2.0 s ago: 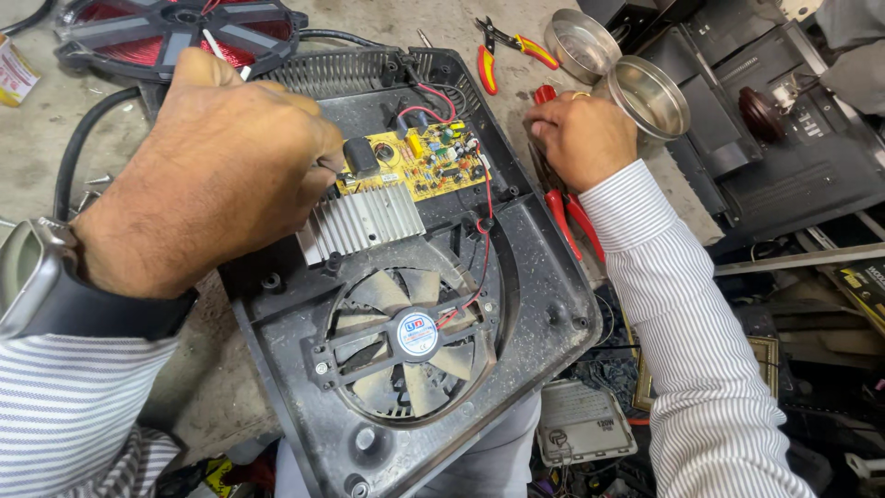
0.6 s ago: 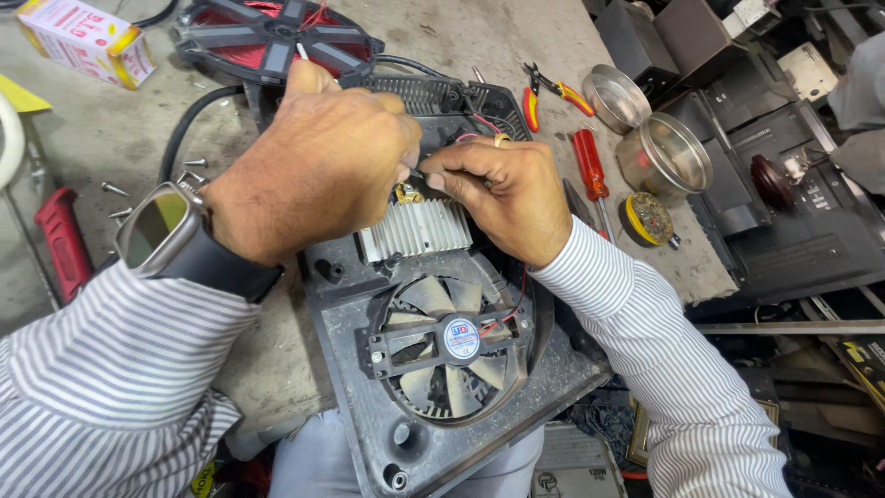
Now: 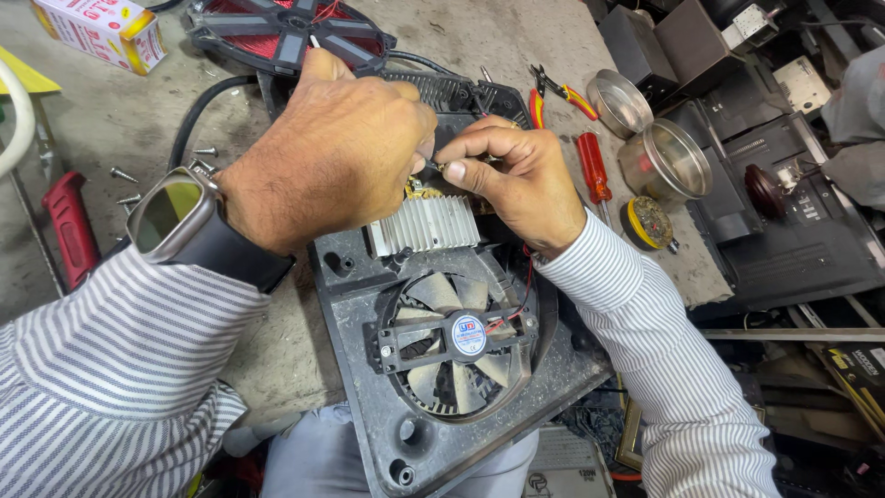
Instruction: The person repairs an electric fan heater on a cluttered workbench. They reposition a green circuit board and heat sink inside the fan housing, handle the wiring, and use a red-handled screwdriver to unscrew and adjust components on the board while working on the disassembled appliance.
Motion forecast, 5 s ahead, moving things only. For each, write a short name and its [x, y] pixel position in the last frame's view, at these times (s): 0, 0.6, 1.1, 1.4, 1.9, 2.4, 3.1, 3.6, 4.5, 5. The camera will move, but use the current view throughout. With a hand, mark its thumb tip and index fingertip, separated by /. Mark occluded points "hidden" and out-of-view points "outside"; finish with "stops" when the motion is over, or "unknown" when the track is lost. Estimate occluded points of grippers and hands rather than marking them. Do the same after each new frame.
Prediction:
red-handled screwdriver: [600, 198] [600, 198] [600, 198] [600, 198] [600, 198] [600, 198] [605, 201] [606, 203] [613, 102] [572, 102]
left hand: [405, 158]/[403, 152] [401, 165]/[396, 158] [400, 164]/[400, 147] [389, 162]/[391, 150] [400, 158]/[406, 136] [409, 159]/[409, 108] [394, 154]/[412, 123] [398, 169]/[411, 136] [387, 154]/[400, 130] [394, 153]/[403, 130]
right hand: [448, 173]/[440, 161] [429, 184]/[432, 171] [422, 182]/[423, 174] [428, 186]/[423, 175] [431, 185]/[421, 172] [426, 190]/[424, 175] [553, 181]/[555, 158] [606, 226]/[626, 249] [525, 124]/[549, 113] [492, 134]/[518, 118]

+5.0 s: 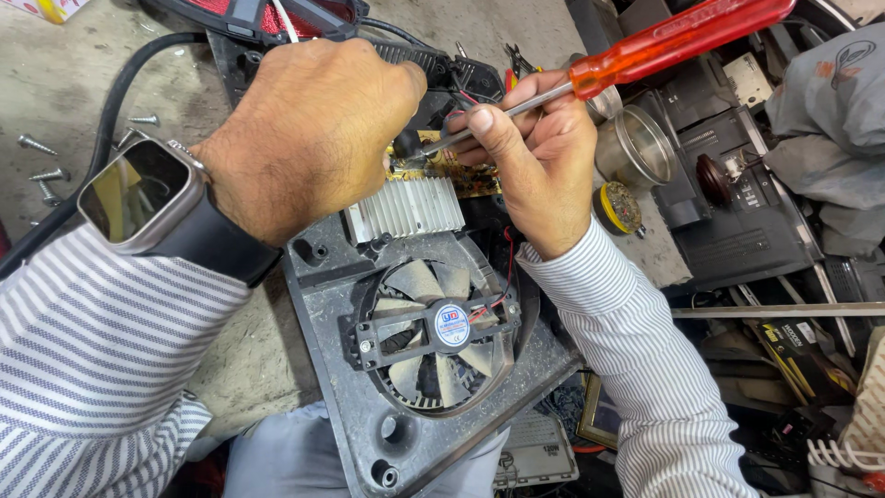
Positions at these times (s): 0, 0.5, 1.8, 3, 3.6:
red-handled screwdriver: [588, 77] [511, 47] [531, 45] [526, 28] [522, 52]
left hand: [376, 130]/[386, 104] [387, 134]/[394, 110] [334, 144]/[323, 145] [357, 139]/[370, 126] [328, 152]/[322, 149]
right hand: [482, 112]/[508, 97] [436, 114]/[444, 94] [455, 92]/[460, 76] [434, 76]/[432, 75] [449, 100]/[460, 91]

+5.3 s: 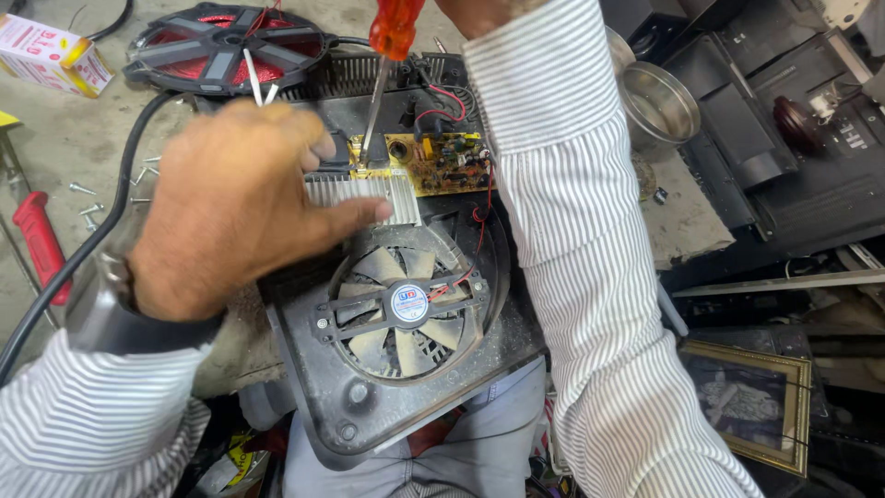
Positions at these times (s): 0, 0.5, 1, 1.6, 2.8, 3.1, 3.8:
red-handled screwdriver: [391, 41] hidden hidden [414, 18] outside [385, 9] [379, 13]
left hand: [381, 208]/[322, 159] [398, 224]/[334, 191] [392, 228]/[338, 186] [388, 228]/[331, 173] [384, 219]/[317, 113] [378, 224]/[322, 80] [379, 227]/[327, 100]

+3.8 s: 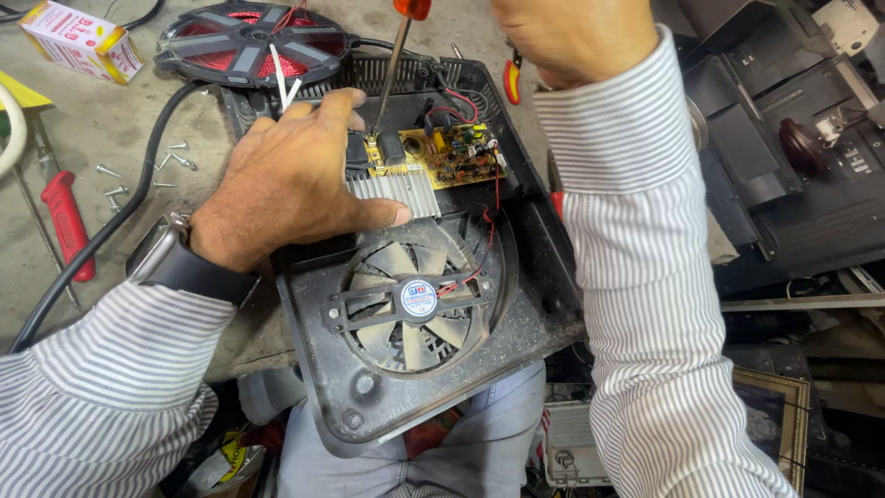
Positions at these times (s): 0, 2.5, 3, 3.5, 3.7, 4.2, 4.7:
red-handled screwdriver: [408, 17] [786, 76] [577, 183] [583, 183] [583, 183] [552, 105] [552, 105]
left hand: [394, 224]/[352, 98] [379, 220]/[343, 107] [489, 413]/[497, 364] [529, 442]/[551, 383] [528, 451]/[552, 379] [375, 237]/[355, 178] [383, 229]/[351, 178]
right hand: [426, 47]/[436, 32] [728, 38]/[750, 15] [590, 204]/[600, 188] [604, 208]/[609, 195] [607, 205]/[613, 194] [507, 192]/[516, 146] [480, 172]/[484, 141]

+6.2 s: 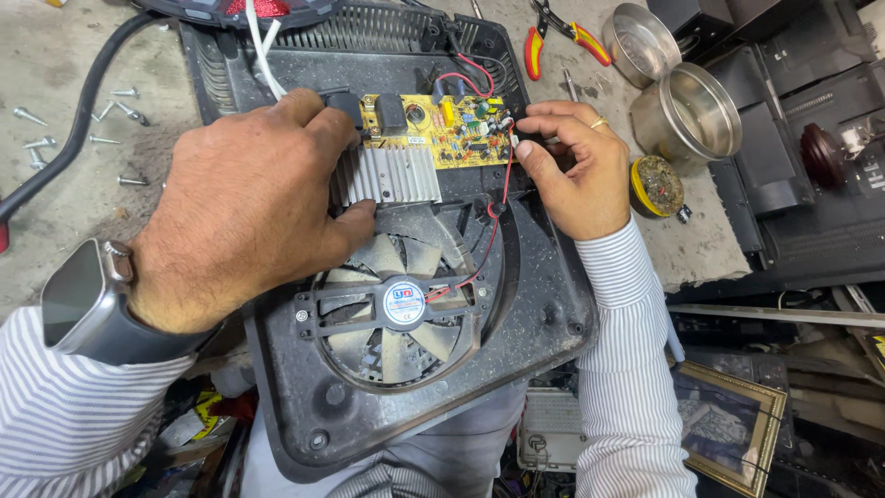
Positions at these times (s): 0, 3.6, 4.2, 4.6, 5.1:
yellow circuit board with heat sink: [416, 140] [422, 142] [422, 142] [424, 135] [430, 118]
left hand: [362, 214]/[334, 142] [131, 315]/[95, 295] [393, 229]/[370, 158] [386, 194]/[380, 124] [370, 105]/[367, 63]
right hand: [527, 149]/[528, 125] [659, 113]/[613, 108] [656, 108]/[612, 104] [656, 110]/[613, 104] [635, 119]/[604, 103]

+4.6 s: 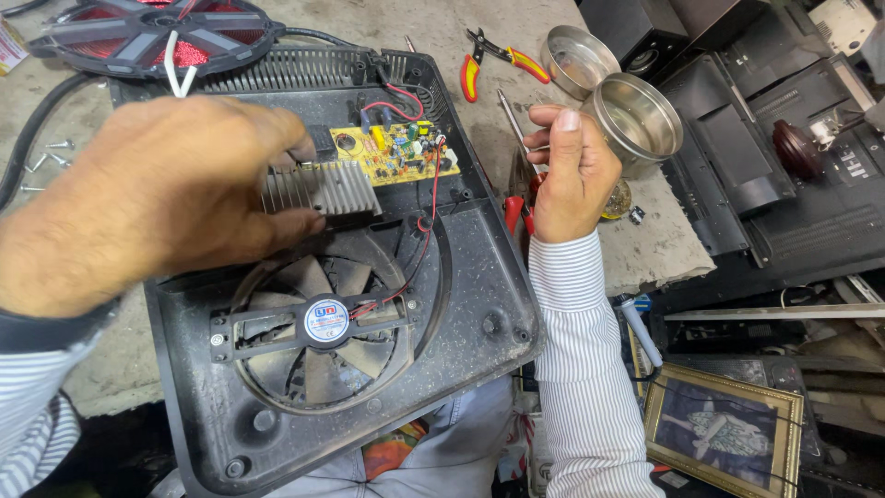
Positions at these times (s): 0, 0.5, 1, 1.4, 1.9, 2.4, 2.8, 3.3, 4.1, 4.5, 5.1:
yellow circuit board with heat sink: [351, 159] [358, 143] [327, 169] [322, 169] [321, 171] [325, 175] [325, 173] [326, 176] [330, 168] [334, 167] [333, 159]
left hand: [310, 216]/[298, 150] [285, 134]/[285, 97] [239, 227]/[267, 162] [234, 230]/[266, 165] [236, 228]/[273, 165] [239, 231]/[276, 170] [244, 236]/[276, 173] [239, 235]/[273, 171] [241, 234]/[276, 166] [243, 233]/[271, 163] [239, 218]/[271, 150]
right hand: [572, 115]/[538, 115] [547, 124]/[523, 113] [450, 171]/[456, 136] [428, 164]/[422, 152] [425, 169]/[426, 158] [440, 139]/[448, 140] [488, 188]/[491, 176] [502, 242]/[494, 230] stops

